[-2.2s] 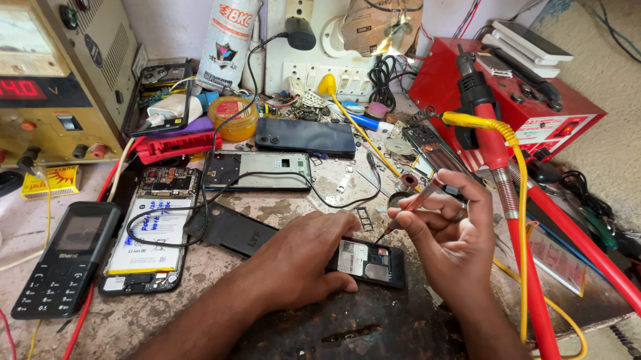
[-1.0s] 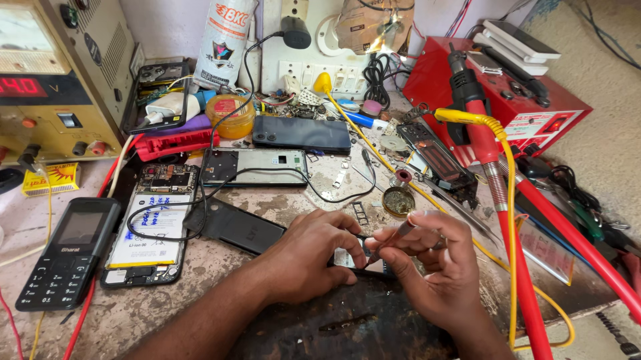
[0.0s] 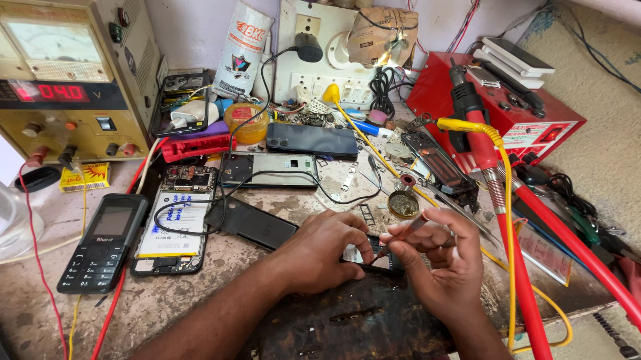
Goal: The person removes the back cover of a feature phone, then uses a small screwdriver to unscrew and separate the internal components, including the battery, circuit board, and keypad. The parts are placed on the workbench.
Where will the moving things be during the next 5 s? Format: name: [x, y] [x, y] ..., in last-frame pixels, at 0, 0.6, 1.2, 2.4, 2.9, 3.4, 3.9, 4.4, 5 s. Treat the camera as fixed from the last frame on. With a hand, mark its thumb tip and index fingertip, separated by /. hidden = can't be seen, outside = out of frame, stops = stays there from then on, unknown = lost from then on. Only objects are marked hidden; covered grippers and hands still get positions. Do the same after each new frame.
black feature phone without back cover: [356, 252] [354, 253] [357, 253] [375, 255] [361, 253] [357, 253] [357, 253] [364, 253] [386, 261]
small red screwdriver: [401, 235] [402, 235] [403, 238] [418, 222] [401, 232] [402, 237] [399, 236] [418, 225] [416, 220]
left hand: [361, 281]/[366, 264] [361, 280]/[365, 265] [361, 278]/[364, 265] [360, 254]/[359, 248] [354, 274]/[364, 262] [355, 276]/[364, 265] [358, 279]/[366, 264] [359, 278]/[363, 264] [355, 267]/[353, 266]
right hand: [397, 249]/[427, 212] [398, 250]/[429, 213] [391, 252]/[431, 213] [407, 237]/[447, 196] [392, 252]/[427, 208] [393, 255]/[428, 212] [385, 259]/[420, 218] [414, 242]/[455, 202] [406, 236]/[445, 199]

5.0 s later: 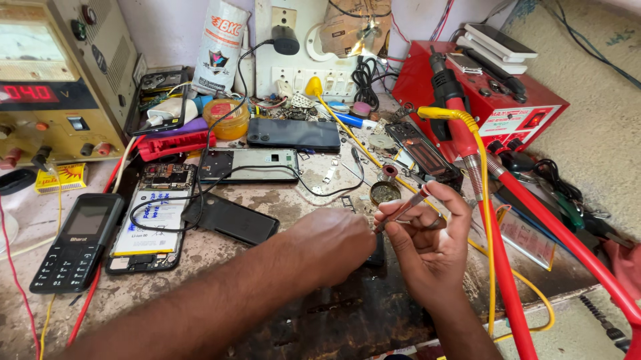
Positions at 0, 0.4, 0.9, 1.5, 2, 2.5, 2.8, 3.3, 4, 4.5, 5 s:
black feature phone without back cover: [371, 254] [371, 254] [371, 254] [353, 252] [347, 247] [346, 246] [349, 243] [347, 249] [348, 252] [348, 253] [353, 251]
small red screwdriver: [401, 211] [406, 208] [411, 203] [401, 194] [348, 194] [340, 199] [375, 196] [350, 208] [341, 193] [341, 203] [352, 196]
left hand: [343, 260]/[340, 259] [335, 244]/[342, 240] [326, 214]/[344, 203] [344, 285]/[330, 197] [334, 281]/[325, 194] [335, 279]/[324, 194] [338, 280]/[338, 200] [340, 280]/[333, 206] [334, 277]/[324, 203] [337, 277]/[326, 200] [339, 280]/[324, 195]
right hand: [391, 227]/[428, 189] [396, 221]/[438, 183] [397, 215]/[444, 179] [395, 204]/[435, 160] [343, 212]/[361, 166] [333, 224]/[350, 172] [368, 215]/[404, 169] [341, 226]/[366, 181] [327, 216]/[348, 168] [334, 222]/[346, 180] [344, 211]/[361, 170]

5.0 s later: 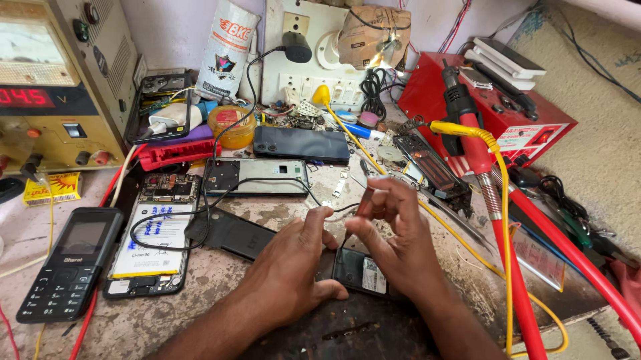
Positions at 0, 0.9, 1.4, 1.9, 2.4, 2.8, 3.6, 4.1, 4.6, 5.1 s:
black feature phone without back cover: [371, 274] [365, 273] [365, 272] [347, 270] [348, 268] [361, 268] [367, 270] stops
small red screwdriver: [361, 210] [356, 211] [357, 213] [346, 219] [350, 218] [355, 209] [359, 208] [354, 226] [354, 230] [354, 239]
left hand: [345, 297]/[330, 207] [338, 294]/[330, 189] [338, 291]/[332, 199] [334, 285]/[333, 197] [331, 283]/[329, 195] [336, 287]/[334, 195] [338, 288]/[335, 196] [340, 293]/[333, 200] [335, 286]/[331, 203] [332, 286]/[334, 202]
right hand: [351, 225]/[371, 183] [342, 221]/[371, 180] [343, 230]/[373, 183] [329, 242]/[360, 190] [330, 237]/[363, 186] [349, 225]/[369, 180] [355, 220]/[380, 176] [346, 255]/[367, 197] [342, 259]/[365, 203] [333, 264]/[365, 210]

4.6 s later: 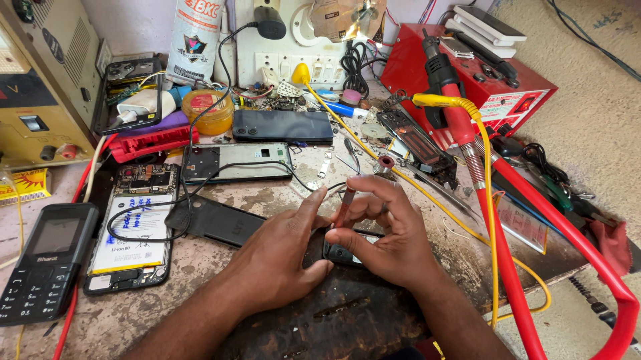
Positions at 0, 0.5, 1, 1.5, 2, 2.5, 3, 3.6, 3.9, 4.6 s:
small red screwdriver: [343, 211] [343, 220] [345, 219] [347, 217] [341, 223] stops
left hand: [327, 267]/[319, 186] [325, 267]/[321, 185] [325, 267]/[321, 186] [328, 271]/[320, 184] [325, 269]/[317, 186] [325, 270]/[315, 186] [325, 269]/[322, 227] [324, 270]/[320, 247] [325, 269]/[320, 247] [326, 267]/[320, 235]
right hand: [333, 241]/[352, 183] [324, 245]/[352, 189] [325, 245]/[354, 187] [328, 245]/[357, 188] [321, 247]/[348, 193] [331, 247]/[345, 196] [336, 239]/[354, 196] [347, 228]/[353, 191] [349, 227]/[352, 189] [340, 236]/[351, 193]

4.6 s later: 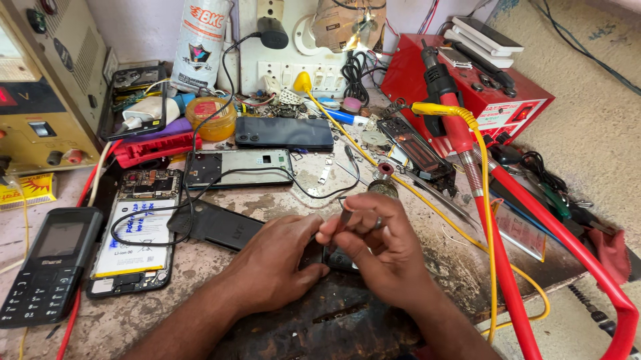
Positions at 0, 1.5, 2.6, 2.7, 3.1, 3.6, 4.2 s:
black feature phone without back cover: [346, 259] [373, 225] [345, 236] [339, 224] [296, 190] [320, 224] [324, 222]
small red screwdriver: [339, 228] [410, 202] [385, 238] [394, 223] [323, 224] [413, 177] hidden
left hand: [325, 272]/[320, 240] [312, 222]/[321, 201] [323, 201]/[324, 221] [310, 186]/[313, 203] [260, 161]/[264, 167] [307, 189]/[298, 169] [302, 200]/[298, 165]
right hand: [339, 241]/[350, 198] [396, 214]/[394, 210] [362, 258]/[383, 250] [380, 248]/[400, 235] [321, 233]/[331, 224] [424, 187]/[419, 170] [368, 171]/[360, 171]

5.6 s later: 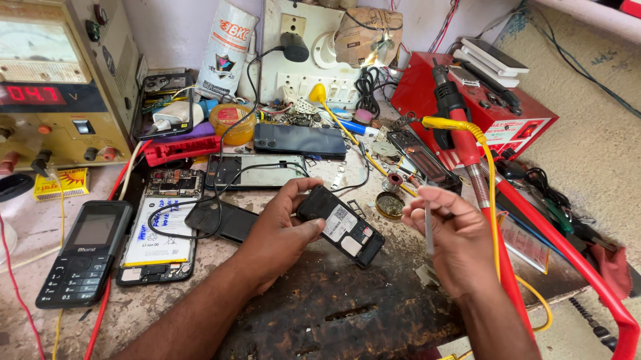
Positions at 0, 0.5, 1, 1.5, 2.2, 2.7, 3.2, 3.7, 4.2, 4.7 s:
black feature phone without back cover: [340, 225] [339, 230] [339, 229] [339, 230] [338, 232] [340, 229] [338, 226] [339, 228] [338, 228] [350, 235]
flat metal tweezers: [429, 225] [410, 251] [435, 251] [422, 253] [426, 235] [432, 232] [411, 220] [400, 245] [391, 242] [410, 205]
left hand: [323, 225]/[322, 186] [337, 237]/[336, 211] [334, 230]/[329, 217] [334, 231]/[329, 216] [333, 241]/[331, 221] [333, 242]/[336, 218] [332, 232]/[332, 214] [340, 235]/[338, 216] [339, 239]/[338, 216] [345, 257]/[347, 205]
right hand: [422, 212]/[423, 193] [376, 243]/[374, 232] [401, 237]/[400, 226] [389, 243]/[390, 237] [390, 235]/[395, 234] [392, 233]/[399, 232] [385, 238]/[387, 232] [363, 229]/[369, 227] [355, 224]/[362, 221] [368, 212]/[376, 209]

